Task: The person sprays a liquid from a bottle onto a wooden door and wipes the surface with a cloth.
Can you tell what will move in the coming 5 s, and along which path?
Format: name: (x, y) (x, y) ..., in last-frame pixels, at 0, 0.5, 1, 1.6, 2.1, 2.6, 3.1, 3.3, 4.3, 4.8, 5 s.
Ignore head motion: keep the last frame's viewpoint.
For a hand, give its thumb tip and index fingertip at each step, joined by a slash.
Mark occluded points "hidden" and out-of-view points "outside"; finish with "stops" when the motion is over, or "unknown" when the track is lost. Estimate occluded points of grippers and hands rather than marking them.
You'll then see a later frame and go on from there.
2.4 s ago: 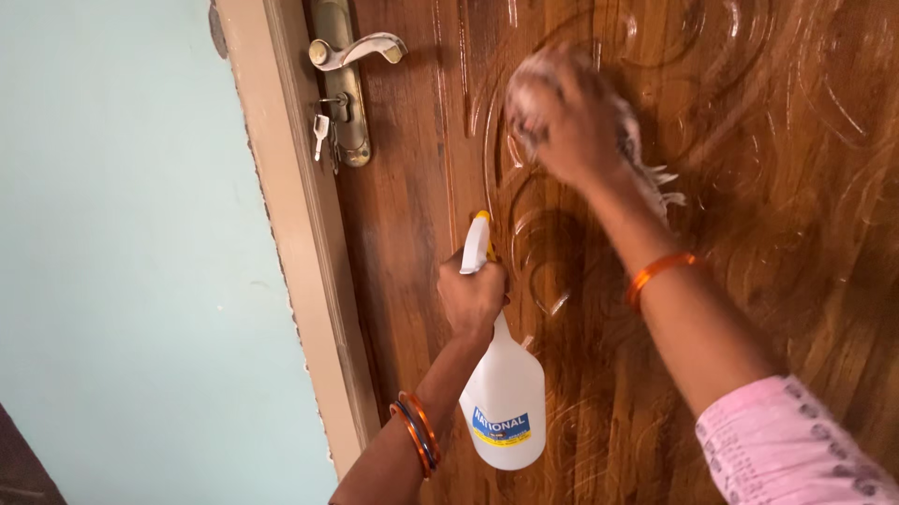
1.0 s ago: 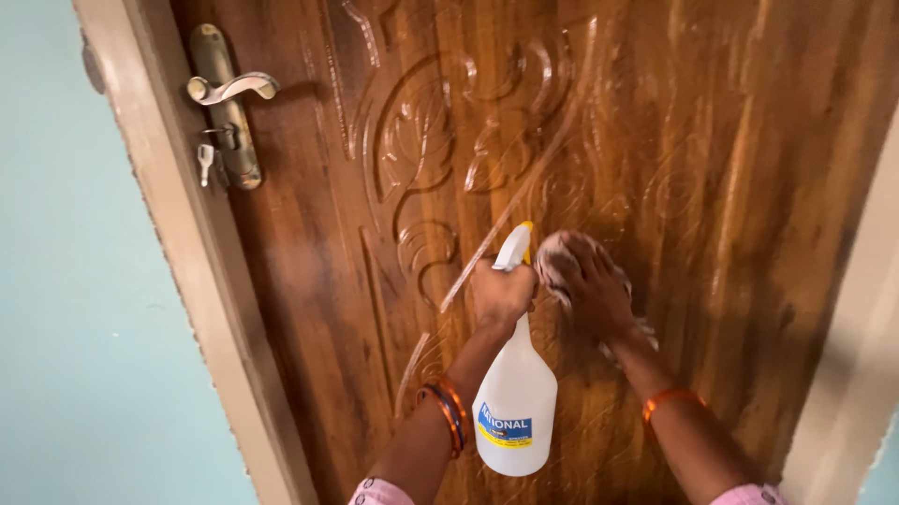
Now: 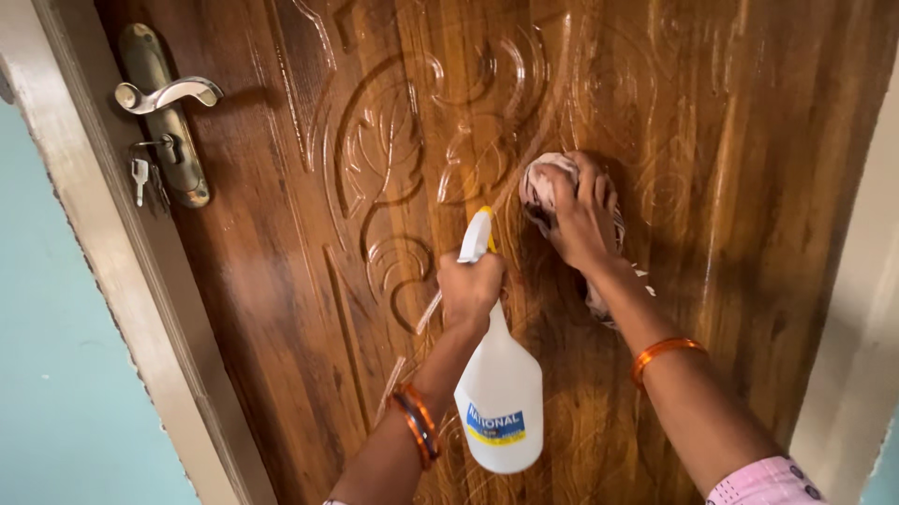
white spray bottle with yellow nozzle: (499, 373) (497, 371) (501, 351) (471, 395) (465, 402) (458, 403) (454, 409) (452, 410) (495, 402) stops
pink frayed cloth: (569, 199) (546, 209) (605, 176) (550, 252) (554, 167) (499, 242) (502, 218) (472, 263) (549, 275) (591, 241) (636, 228)
left hand: (491, 261)/(490, 267) (492, 268)/(488, 267) (501, 258)/(508, 250) (456, 288)/(460, 291) (450, 294)/(454, 301) (444, 294)/(444, 289) (443, 297)/(442, 299) (437, 303)/(440, 303) (489, 298)/(493, 296) (491, 288)/(494, 287) (495, 289)/(495, 289)
right hand: (555, 225)/(544, 171) (530, 217)/(522, 179) (584, 174)/(607, 136) (514, 257)/(518, 236) (534, 171)/(536, 134) (470, 262)/(458, 236) (466, 230)/(470, 208) (446, 280)/(434, 259) (532, 291)/(510, 272) (576, 245)/(579, 212) (617, 219)/(643, 193)

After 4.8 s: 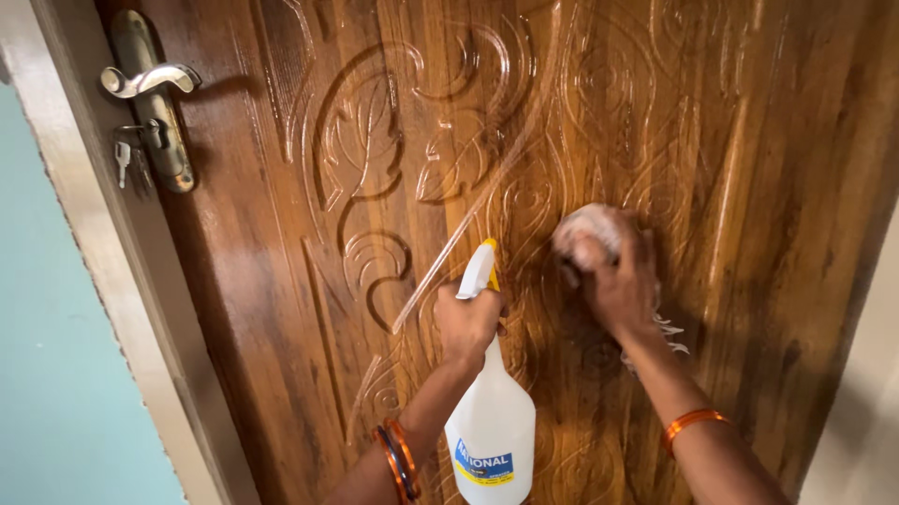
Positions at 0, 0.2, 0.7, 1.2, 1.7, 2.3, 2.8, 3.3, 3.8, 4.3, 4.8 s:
white spray bottle with yellow nozzle: (492, 407) (491, 410) (500, 404) (506, 410) (543, 371) (560, 361) (529, 373) (518, 387) (504, 392) (498, 410) (513, 419)
pink frayed cloth: (601, 250) (650, 238) (596, 186) (636, 238) (693, 242) (671, 247) (699, 139) (565, 169) (684, 118) (550, 228) (664, 204)
left hand: (492, 295)/(495, 294) (496, 296)/(497, 296) (501, 293)/(502, 295) (507, 298)/(509, 299) (563, 244)/(538, 244) (565, 243)/(562, 248) (531, 258)/(536, 259) (526, 275)/(526, 278) (508, 275)/(509, 278) (501, 292)/(504, 293) (516, 298)/(520, 298)
right hand: (584, 253)/(590, 218) (630, 227)/(659, 201) (571, 201)/(576, 165) (598, 214)/(622, 190) (677, 232)/(699, 200) (641, 237)/(665, 199) (680, 135)/(713, 89) (542, 177)/(538, 153) (664, 122)/(685, 58) (515, 239)/(513, 211) (642, 210)/(655, 180)

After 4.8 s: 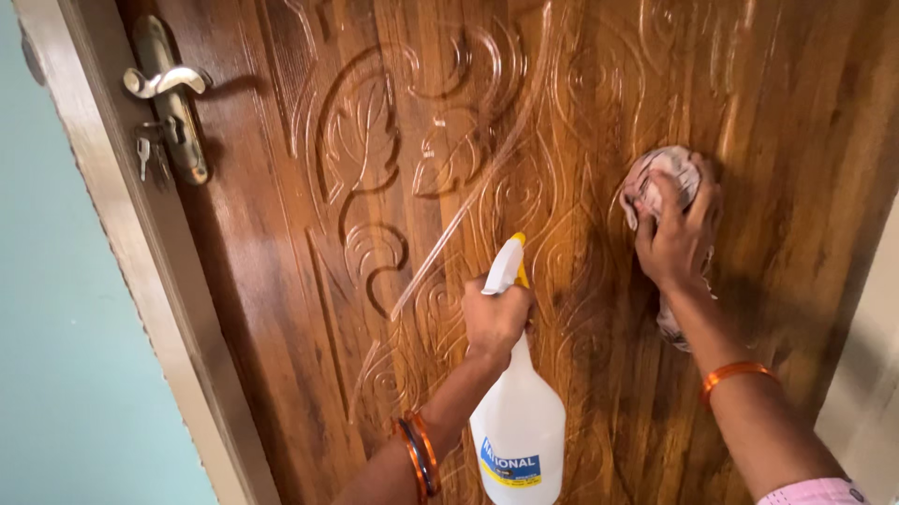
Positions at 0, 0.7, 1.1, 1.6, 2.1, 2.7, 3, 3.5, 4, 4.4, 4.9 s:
white spray bottle with yellow nozzle: (517, 405) (577, 415) (582, 413) (587, 397) (631, 402) (654, 399) (668, 408) (679, 387) (670, 389) (659, 397) (638, 389)
pink frayed cloth: (666, 201) (683, 248) (670, 263) (704, 155) (727, 247) (749, 215) (740, 286) (805, 278) (793, 186) (852, 274) (765, 123)
left hand: (521, 290)/(524, 289) (592, 295)/(576, 297) (593, 304)/(591, 311) (602, 290)/(600, 295) (653, 292)/(653, 294) (678, 287)/(672, 291) (703, 294)/(696, 295) (706, 267)/(699, 276) (699, 272)/(696, 281) (680, 283)/(675, 288) (654, 271)/(653, 279)
right hand: (645, 206)/(657, 177) (660, 244)/(685, 222) (633, 253)/(639, 233) (682, 169)/(700, 123) (702, 259)/(714, 221) (723, 215)/(740, 192) (711, 290)/(710, 268) (775, 268)/(821, 234) (770, 197)/(780, 160) (828, 268)/(895, 230) (756, 121)/(747, 105)

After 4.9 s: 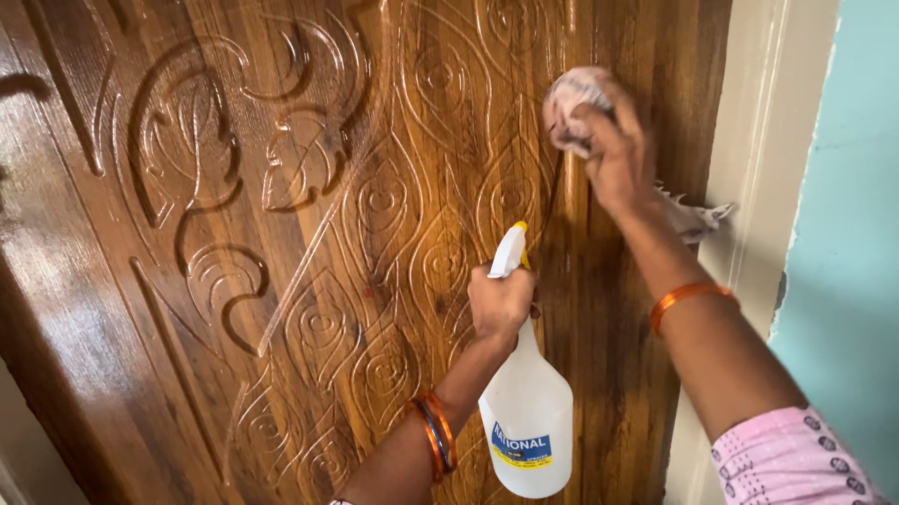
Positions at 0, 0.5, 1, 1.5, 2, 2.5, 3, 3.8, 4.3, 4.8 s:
white spray bottle with yellow nozzle: (527, 390) (537, 390) (500, 404) (467, 418) (442, 419) (403, 436) (387, 459) (369, 479) outside outside
pink frayed cloth: (590, 123) (689, 126) (579, 204) (507, 221) (514, 204) (449, 229) (418, 236) (450, 248) (418, 325) (383, 274)
left hand: (522, 271)/(524, 279) (535, 275)/(535, 278) (495, 290)/(493, 293) (456, 303)/(459, 305) (424, 299)/(421, 307) (384, 321)/(389, 321) (370, 343)/(372, 346) (356, 363)/(363, 365) (331, 409)/(339, 409) (313, 411)/(318, 406)
right hand: (583, 123)/(573, 109) (697, 132)/(710, 83) (575, 206)/(596, 171) (510, 236)/(494, 220) (515, 217)/(513, 186) (447, 232)/(441, 213) (409, 238)/(396, 232) (449, 262)/(437, 239) (417, 344)/(403, 328) (374, 283)/(365, 266)

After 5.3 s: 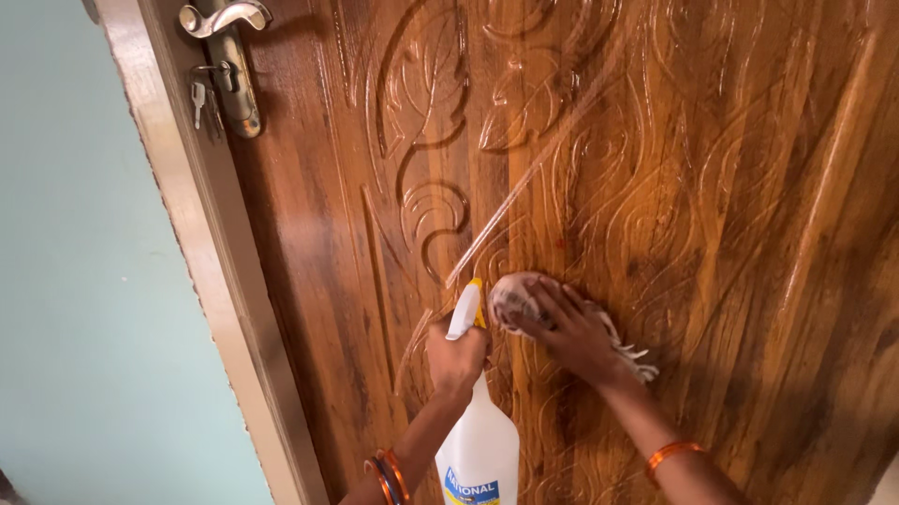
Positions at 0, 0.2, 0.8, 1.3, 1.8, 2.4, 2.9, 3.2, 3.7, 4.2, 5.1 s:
white spray bottle with yellow nozzle: (478, 435) (475, 431) (447, 445) (442, 431) (441, 446) (434, 454) (400, 460) (390, 465) (362, 465) (351, 477) (325, 481)
pink frayed cloth: (541, 310) (557, 237) (490, 304) (536, 163) (466, 294) (484, 301) (453, 303) (418, 340) (386, 233) (396, 343) (338, 323)
left hand: (476, 332)/(481, 331) (478, 325)/(481, 326) (438, 340)/(443, 333) (433, 330)/(440, 328) (426, 349)/(431, 340) (420, 360)/(423, 350) (391, 360)/(388, 370) (373, 372)/(373, 367) (347, 377)/(354, 369) (335, 391)/(337, 387) (309, 397)/(314, 390)
right hand: (544, 317)/(508, 308) (553, 239)/(538, 224) (480, 314)/(456, 307) (524, 186)/(514, 150) (452, 310)/(439, 299) (462, 320)/(463, 297) (451, 321)/(427, 304) (418, 349)/(381, 337) (383, 250)/(351, 232) (397, 353)/(363, 345) (330, 334)/(304, 326)

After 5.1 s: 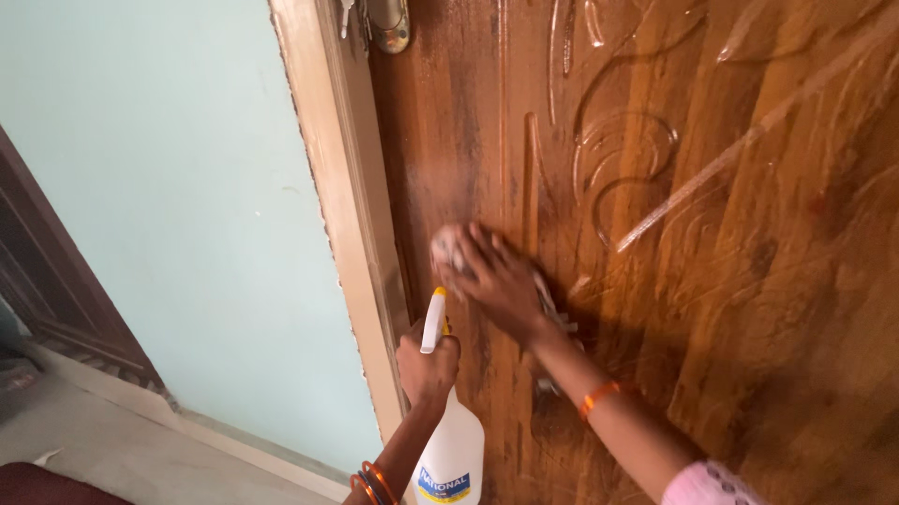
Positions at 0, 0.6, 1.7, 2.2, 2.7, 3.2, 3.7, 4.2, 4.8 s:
white spray bottle with yellow nozzle: (452, 432) (437, 439) (443, 482) (452, 474) (446, 486) (472, 484) (496, 490) (511, 494) (551, 500)
pink frayed cloth: (475, 264) (445, 284) (502, 380) (473, 307) (505, 389) (539, 306) (583, 334) (578, 343) (699, 309)
left hand: (440, 340)/(445, 333) (425, 352)/(431, 342) (440, 394)/(442, 388) (444, 391)/(444, 387) (437, 397)/(439, 393) (466, 395)/(469, 389) (491, 398)/(492, 399) (506, 402)/(508, 388) (550, 403)/(551, 403)
right hand: (464, 274)/(439, 261) (435, 297)/(412, 282) (495, 398)/(469, 388) (463, 309)/(439, 299) (497, 403)/(475, 397) (536, 324)/(512, 301) (571, 339)/(542, 333) (558, 357)/(541, 340) (679, 310)/(674, 295)

